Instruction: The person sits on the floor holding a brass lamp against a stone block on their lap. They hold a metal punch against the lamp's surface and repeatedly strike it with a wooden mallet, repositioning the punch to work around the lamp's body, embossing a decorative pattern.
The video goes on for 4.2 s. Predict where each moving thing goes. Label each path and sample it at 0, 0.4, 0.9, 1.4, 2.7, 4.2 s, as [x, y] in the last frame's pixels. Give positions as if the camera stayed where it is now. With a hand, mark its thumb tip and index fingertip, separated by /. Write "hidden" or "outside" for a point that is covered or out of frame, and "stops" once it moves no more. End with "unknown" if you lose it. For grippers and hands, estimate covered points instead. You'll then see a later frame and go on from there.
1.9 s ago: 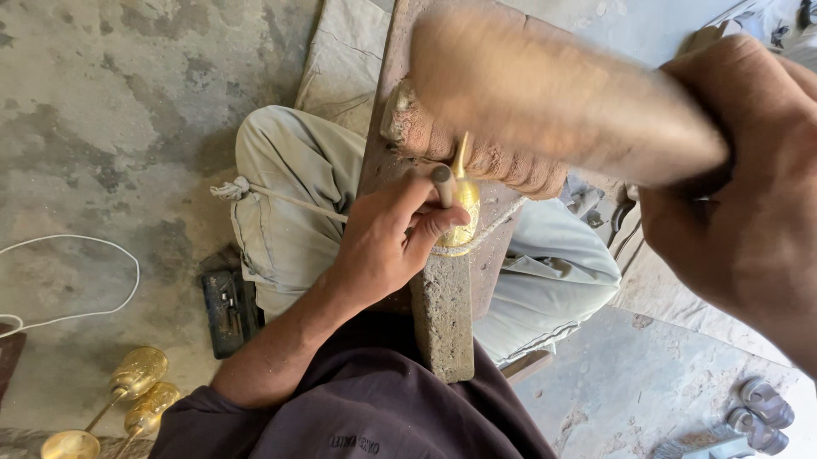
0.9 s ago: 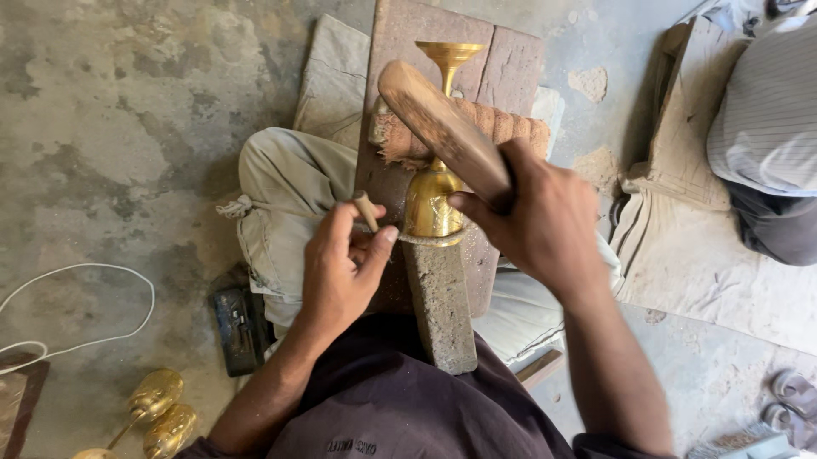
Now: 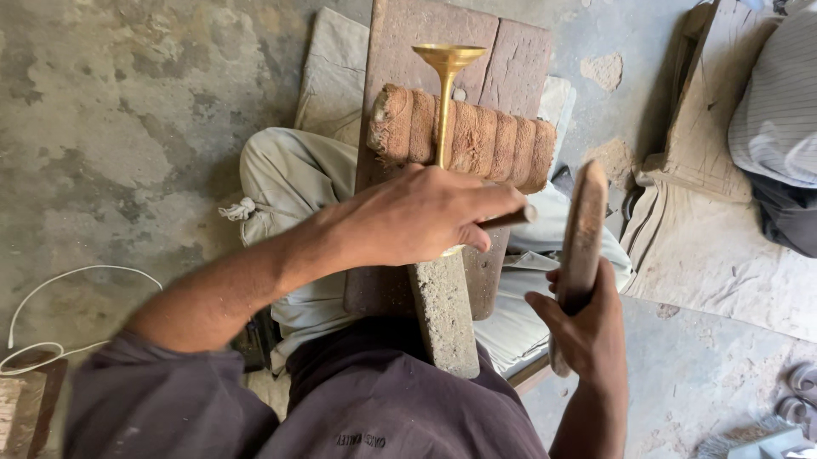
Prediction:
wooden mallet: [578, 261] [620, 297] [645, 294] [610, 269] [438, 220] [592, 237]
metal punch: [507, 219] [527, 246] [519, 242] [514, 248] hidden [393, 190]
brass goblet-shaped lamp: [443, 140] [441, 142] [441, 147] [441, 154] [452, 149] [434, 174]
left hand: [489, 222]/[515, 206] [487, 228]/[532, 227] [489, 238]/[522, 223] [477, 232]/[507, 229] [419, 253]/[411, 239] [422, 213]/[412, 197]
right hand: [530, 294]/[567, 266] [567, 314]/[607, 288] [604, 307]/[639, 280] [608, 285]/[635, 268] [509, 205]/[467, 140] [643, 262]/[644, 207]

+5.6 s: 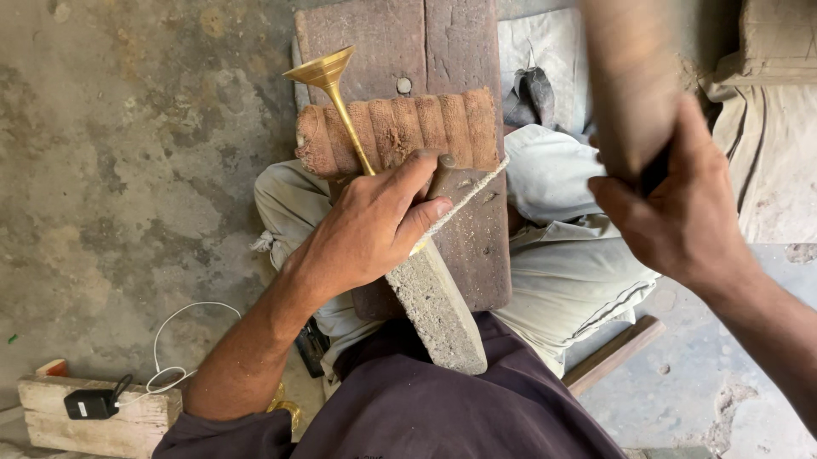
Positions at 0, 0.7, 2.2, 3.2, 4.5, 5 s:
wooden mallet: [634, 96] [613, 115] [518, 261] [515, 226] [695, 175] [743, 124]
metal punch: [438, 179] [435, 180] [355, 213] [374, 209] [435, 211] [433, 220]
brass goblet-shaped lamp: [361, 153] [361, 152] [377, 172] [422, 166] [417, 158] [419, 166]
left hand: [447, 208]/[425, 190] [445, 207]/[438, 173] [367, 217]/[352, 198] [399, 223]/[375, 187] [449, 240]/[449, 189] [450, 242]/[438, 204]
right hand: [610, 178]/[628, 99] [627, 174]/[623, 107] [473, 362]/[505, 279] [512, 266]/[534, 223] [636, 254]/[668, 211] [667, 190]/[741, 131]

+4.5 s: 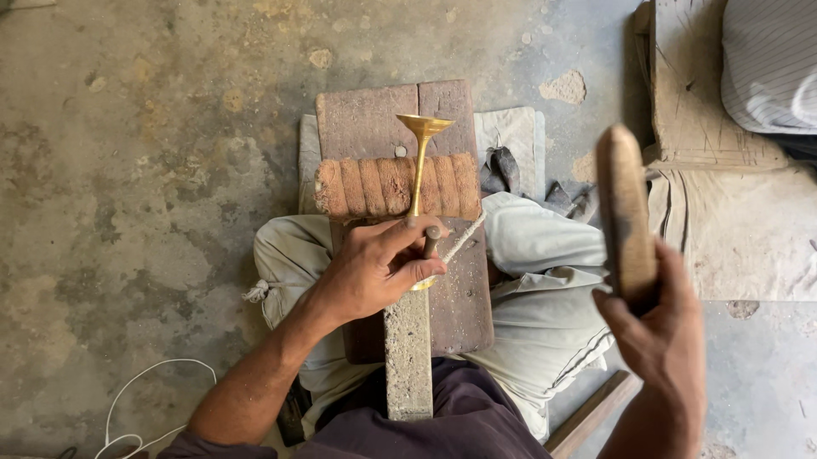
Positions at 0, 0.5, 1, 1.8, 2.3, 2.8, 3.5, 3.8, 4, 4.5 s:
wooden mallet: [629, 223] [642, 170] [561, 228] [558, 247] [569, 248] [546, 196] [603, 146] [529, 209] [530, 213] [552, 218]
metal punch: [430, 245] [428, 254] [427, 256] [416, 250] [409, 247] [421, 258] stops
brass goblet-shaped lamp: [416, 201] [416, 209] [415, 212] [415, 200] [415, 213] [415, 218] [414, 218] [416, 198] [416, 201] [414, 211]
left hand: [441, 269]/[442, 226] [442, 273]/[432, 240] [440, 274]/[432, 241] [435, 277]/[433, 246] [426, 268]/[420, 241] [432, 276]/[429, 249] [431, 275]/[431, 249] [431, 278]/[431, 250] [430, 276]/[431, 248] [431, 278]/[427, 256]
right hand: [595, 290]/[615, 254] [605, 221]/[644, 177] [586, 231]/[589, 195] [599, 253]/[591, 216] [597, 253]/[590, 195] [560, 215]/[557, 185] [554, 219]/[546, 180] [550, 210]/[539, 173] [552, 211]/[539, 185] [579, 214]/[556, 165]

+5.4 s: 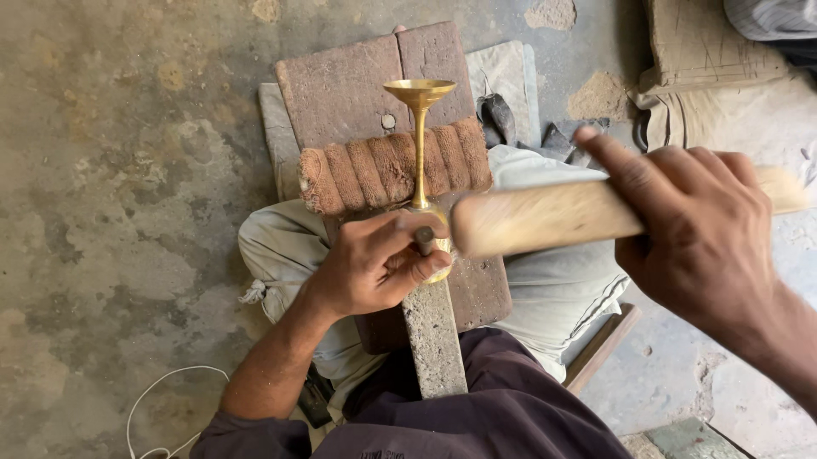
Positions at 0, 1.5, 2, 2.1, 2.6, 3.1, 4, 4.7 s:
wooden mallet: [594, 210] [601, 160] [576, 234] [592, 223] [575, 118] [478, 110] [556, 50] [520, 73]
metal punch: [425, 242] [433, 250] [380, 238] [368, 235] [403, 230] [416, 224] stops
left hand: [448, 267]/[445, 241] [442, 273]/[447, 248] [431, 271]/[433, 254] [404, 253]/[402, 236] [422, 256]/[407, 230] [430, 255]/[412, 232] [428, 254]/[412, 237] [429, 255]/[413, 240]
right hand: [624, 204]/[591, 131] [598, 210]/[561, 125] [625, 237]/[594, 162] [618, 243]/[622, 175] [555, 245]/[572, 177] [526, 176]/[539, 148] [512, 165]/[504, 136] [522, 165]/[501, 121]

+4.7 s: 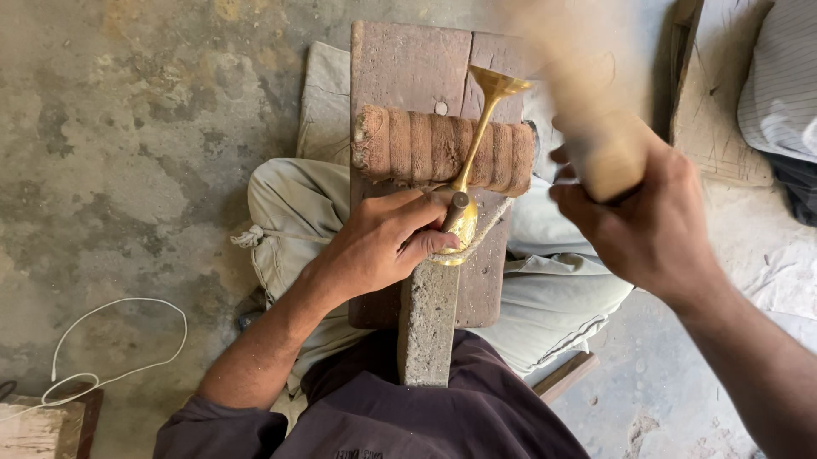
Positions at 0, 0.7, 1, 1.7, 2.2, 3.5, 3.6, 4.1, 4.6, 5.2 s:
wooden mallet: [594, 102] [527, 130] [519, 161] [489, 159] [479, 161] [528, 121] [569, 104] [553, 141] [531, 160] [561, 173]
metal punch: [456, 213] [439, 201] [437, 209] [435, 210] [434, 215] [448, 206] [449, 207] [460, 200] [460, 206] [458, 209]
brass goblet-shaped lamp: [463, 182] [460, 188] [461, 206] [462, 205] [463, 210] [463, 185] [463, 182] [468, 173] [469, 214] [471, 213]
left hand: [455, 244]/[443, 226] [449, 235]/[437, 212] [446, 238]/[436, 214] [446, 241]/[440, 215] [445, 244]/[438, 220] [454, 240]/[442, 216] [458, 238]/[442, 216] [468, 234]/[456, 208] stops
right hand: [567, 185]/[561, 140] [544, 217]/[580, 172] [550, 174]/[552, 142] [551, 183]/[541, 159] [543, 160]/[545, 142] [568, 193]/[590, 151] [574, 189]/[596, 146] [591, 195]/[610, 141] [581, 176]/[589, 151] [601, 184]/[599, 157]

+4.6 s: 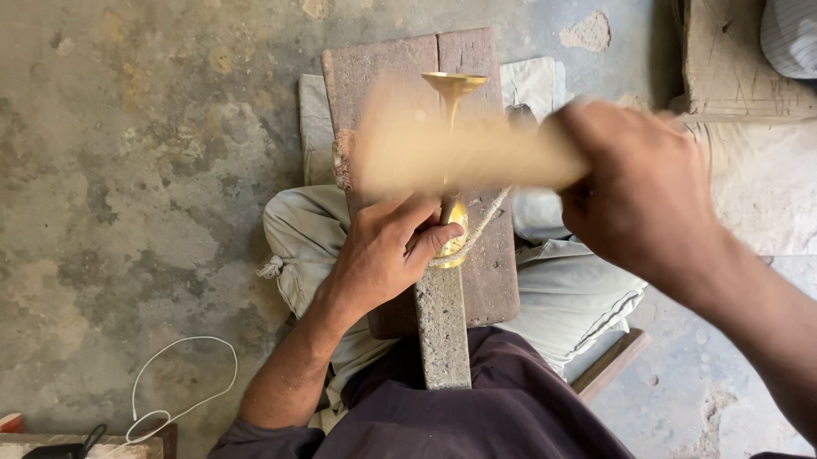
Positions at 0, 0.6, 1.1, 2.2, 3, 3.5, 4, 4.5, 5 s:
wooden mallet: [504, 150] [540, 156] [582, 179] [610, 300] [576, 278] [615, 208] [544, 106] [653, 138] [664, 121]
metal punch: [447, 208] [446, 211] [428, 202] [403, 236] [361, 243] [386, 215] [398, 224] [476, 214] [441, 199]
brass goblet-shaped lamp: [456, 214] [457, 213] [448, 212] [441, 188] [441, 188] [440, 192] [440, 190] [445, 182] [444, 174]
left hand: [459, 236]/[438, 214] [460, 235]/[443, 214] [443, 225]/[432, 207] [419, 262]/[412, 250] [392, 259]/[383, 248] [423, 235]/[398, 205] [435, 233]/[415, 228] [474, 236]/[477, 202] [461, 231]/[444, 207]
right hand: [559, 156]/[559, 130] [584, 160]/[574, 133] [637, 193]/[632, 169] [577, 309]/[586, 306] [577, 305]/[583, 253] [597, 286]/[649, 211] [576, 179]/[589, 93] [656, 170]/[662, 122] [677, 146]/[717, 104]

